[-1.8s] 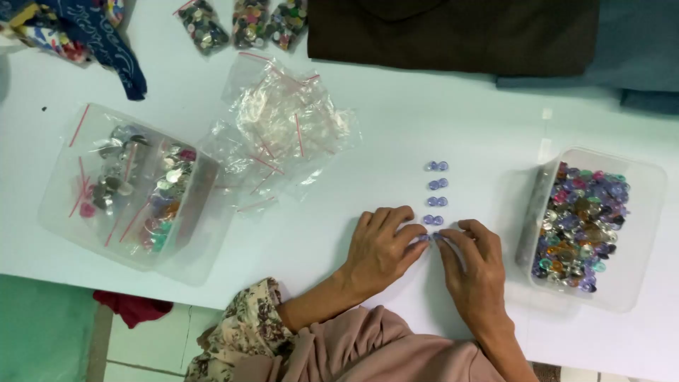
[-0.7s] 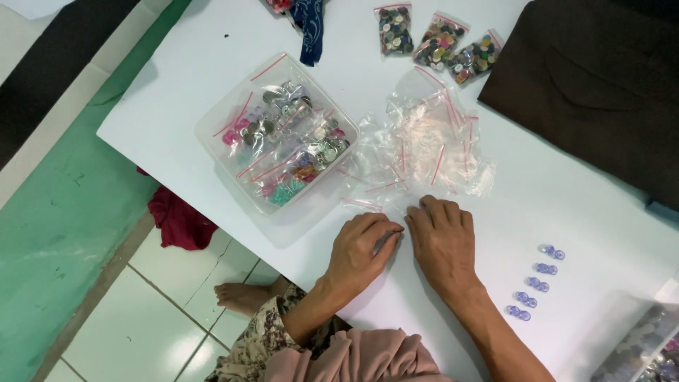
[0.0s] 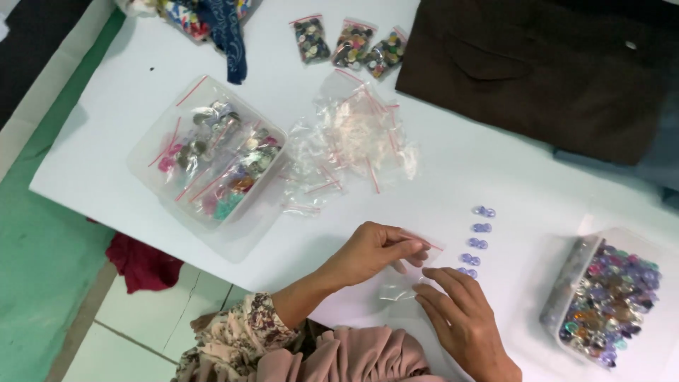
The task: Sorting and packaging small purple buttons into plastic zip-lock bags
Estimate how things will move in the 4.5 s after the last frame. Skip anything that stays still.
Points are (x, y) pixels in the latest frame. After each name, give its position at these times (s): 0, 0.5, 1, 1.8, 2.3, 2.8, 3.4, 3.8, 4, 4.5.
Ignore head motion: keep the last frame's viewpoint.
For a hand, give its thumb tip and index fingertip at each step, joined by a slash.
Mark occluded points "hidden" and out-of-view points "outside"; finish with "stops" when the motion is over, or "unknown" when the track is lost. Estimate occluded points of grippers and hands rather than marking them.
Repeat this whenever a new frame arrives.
small clear zip-lock bag: (408, 267) (519, 303) (500, 298) (505, 304) (489, 258) (482, 254) (477, 258) stops
pair of purple buttons: (466, 273) (466, 273) (466, 273) (466, 273) (466, 273) (471, 276) (479, 280) (487, 271) hidden hidden
left hand: (421, 246)/(435, 247) (512, 298)/(519, 299) (504, 305)/(503, 299) (499, 338)/(529, 305) (487, 293)/(514, 249) (480, 287)/(505, 246) (478, 291)/(502, 249) (479, 295)/(502, 256) (478, 293)/(502, 253) (474, 291)/(501, 245)
right hand: (420, 299)/(419, 286) (543, 325)/(552, 311) (515, 315)/(521, 316) (514, 333)/(516, 332) (506, 299)/(509, 292) (466, 284)/(470, 272) (481, 286)/(487, 274) (494, 280)/(502, 266) (497, 281)/(509, 267) (478, 268)/(477, 263)

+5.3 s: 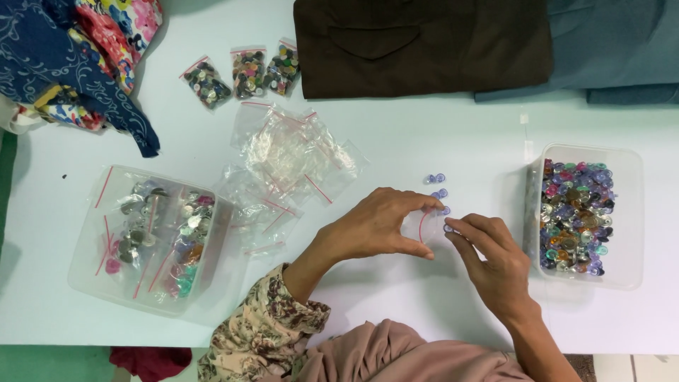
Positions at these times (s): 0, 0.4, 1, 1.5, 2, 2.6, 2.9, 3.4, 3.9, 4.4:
small clear zip-lock bag: (424, 226) (422, 228) (416, 221) (417, 222) (418, 223) (413, 219) (413, 218) (412, 219) (402, 209) (402, 207)
pair of purple buttons: (439, 194) (439, 194) (439, 194) (439, 194) (439, 194) (431, 205) (426, 211) (418, 222) hidden hidden
pair of purple buttons: (435, 178) (435, 178) (435, 178) (435, 178) (435, 178) (435, 178) (435, 178) (435, 178) (437, 185) (445, 197)
left hand: (433, 260)/(441, 205) (432, 258)/(440, 210) (427, 256)/(435, 201) (428, 256)/(435, 202) (427, 258)/(434, 203) (424, 252)/(430, 197) (424, 252)/(430, 198) (423, 254)/(429, 197) (413, 242)/(417, 185) (415, 242)/(416, 184)
right hand: (452, 234)/(450, 223) (445, 237)/(443, 221) (430, 225)/(428, 222) (442, 226)/(442, 217) (444, 227)/(441, 215) (429, 211)/(426, 209) (436, 212)/(434, 207) (430, 230)/(430, 212) (431, 191)/(438, 176) (446, 201)/(444, 188)

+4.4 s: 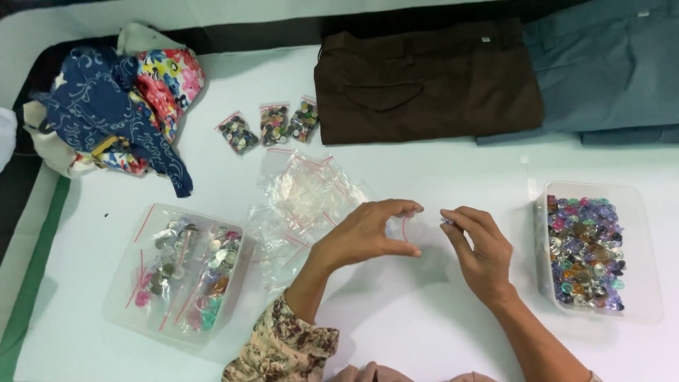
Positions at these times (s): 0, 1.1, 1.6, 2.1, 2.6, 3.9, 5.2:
small clear zip-lock bag: (406, 228) (436, 215) (436, 206) (436, 207) (439, 207) (436, 214) (430, 208)
left hand: (420, 259)/(419, 208) (414, 203)/(431, 192) (431, 218)/(430, 205) (427, 216)/(429, 211) (426, 217)/(425, 210) (423, 218)/(417, 219) (425, 224)/(420, 223)
right hand: (448, 224)/(445, 212) (433, 222)/(438, 219) (435, 217)/(435, 221) (443, 220)/(438, 223) (442, 220)/(439, 222) (436, 219)/(435, 225) (433, 222)/(433, 223)

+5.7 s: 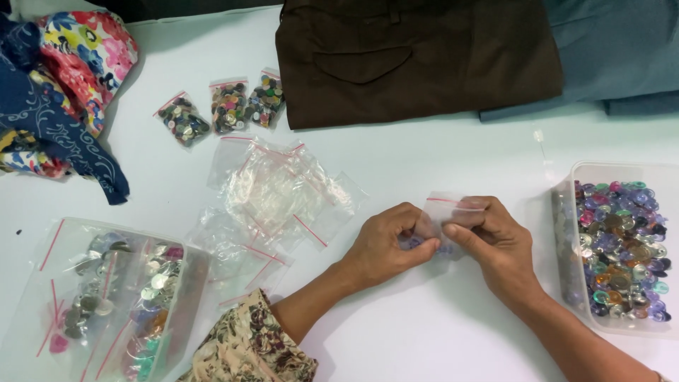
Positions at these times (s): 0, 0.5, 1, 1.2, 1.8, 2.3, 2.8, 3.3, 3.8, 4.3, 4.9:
small clear zip-lock bag: (446, 222) (449, 218) (445, 223) (448, 219) (461, 225) (469, 225) (457, 221) (459, 223) (446, 232) (441, 236) (435, 239)
left hand: (440, 244)/(429, 242) (435, 237)/(423, 238) (434, 232)/(423, 234) (435, 231)/(424, 234) (435, 228)/(433, 232) (437, 239)/(441, 237) (437, 236)/(424, 240) (437, 236)/(427, 239) (437, 239)/(429, 238) (435, 239)/(428, 238) (432, 236)/(428, 239)
right hand: (451, 230)/(450, 230) (447, 233)/(446, 231) (446, 230)/(444, 230) (446, 228)/(444, 231) (444, 239)/(446, 233) (455, 236)/(454, 227) (463, 231)/(458, 229) (469, 222)/(467, 226) (448, 242)/(446, 238) (452, 237)/(447, 230) (456, 235)/(450, 233)

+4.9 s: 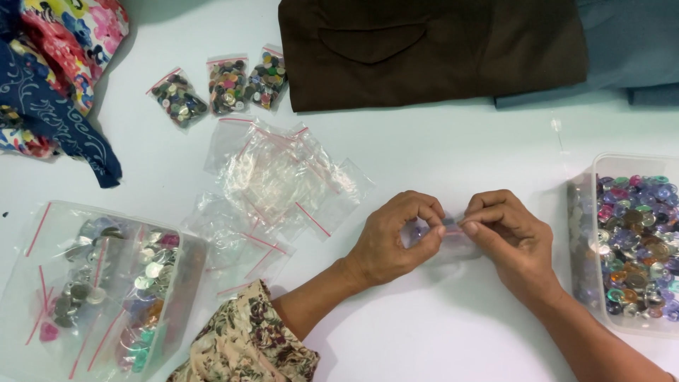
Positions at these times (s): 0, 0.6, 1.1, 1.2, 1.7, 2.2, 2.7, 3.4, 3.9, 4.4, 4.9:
small clear zip-lock bag: (440, 230) (434, 232) (438, 230) (441, 225) (441, 202) (284, 195) (133, 224) (113, 230) (113, 230) hidden hidden
left hand: (441, 229)/(437, 232) (442, 230)/(434, 234) (441, 225)/(434, 229) (439, 228)/(434, 224) (412, 214)/(411, 215) (131, 293)/(141, 279) (80, 318)/(73, 316) (269, 302)/(259, 286) (577, 321)/(571, 292) (593, 239)/(604, 193) (628, 223)/(642, 197)
right hand: (465, 228)/(459, 225) (455, 238)/(449, 232) (442, 244)/(442, 237) (447, 244)/(443, 235) (437, 227)/(439, 220) (259, 249)/(253, 234) (73, 263)/(70, 277) (291, 180)/(282, 186) outside/(673, 218) (643, 291)/(667, 206) outside

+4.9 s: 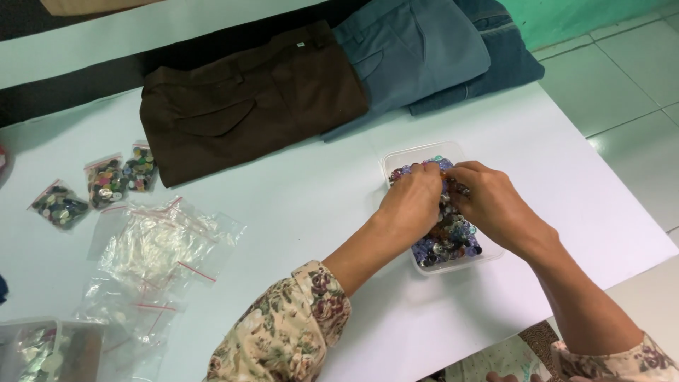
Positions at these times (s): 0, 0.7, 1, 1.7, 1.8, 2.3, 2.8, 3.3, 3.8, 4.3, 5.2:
left hand: (425, 200)/(427, 179) (423, 191)/(426, 175) (422, 201)/(430, 176) (444, 209)/(455, 192) (428, 206)/(444, 192) (429, 217)/(434, 190) (424, 194)/(432, 161) (435, 185)/(448, 161) (430, 186)/(448, 162) (428, 185)/(450, 168) (435, 180)/(453, 166)
right hand: (456, 200)/(446, 177) (442, 219)/(438, 173) (461, 209)/(448, 173) (473, 215)/(453, 189) (476, 219)/(453, 192) (453, 238)/(441, 186) (439, 206)/(442, 171) (464, 191)/(452, 176) (460, 200)/(459, 186) (468, 197)/(463, 182) (481, 196)/(470, 182)

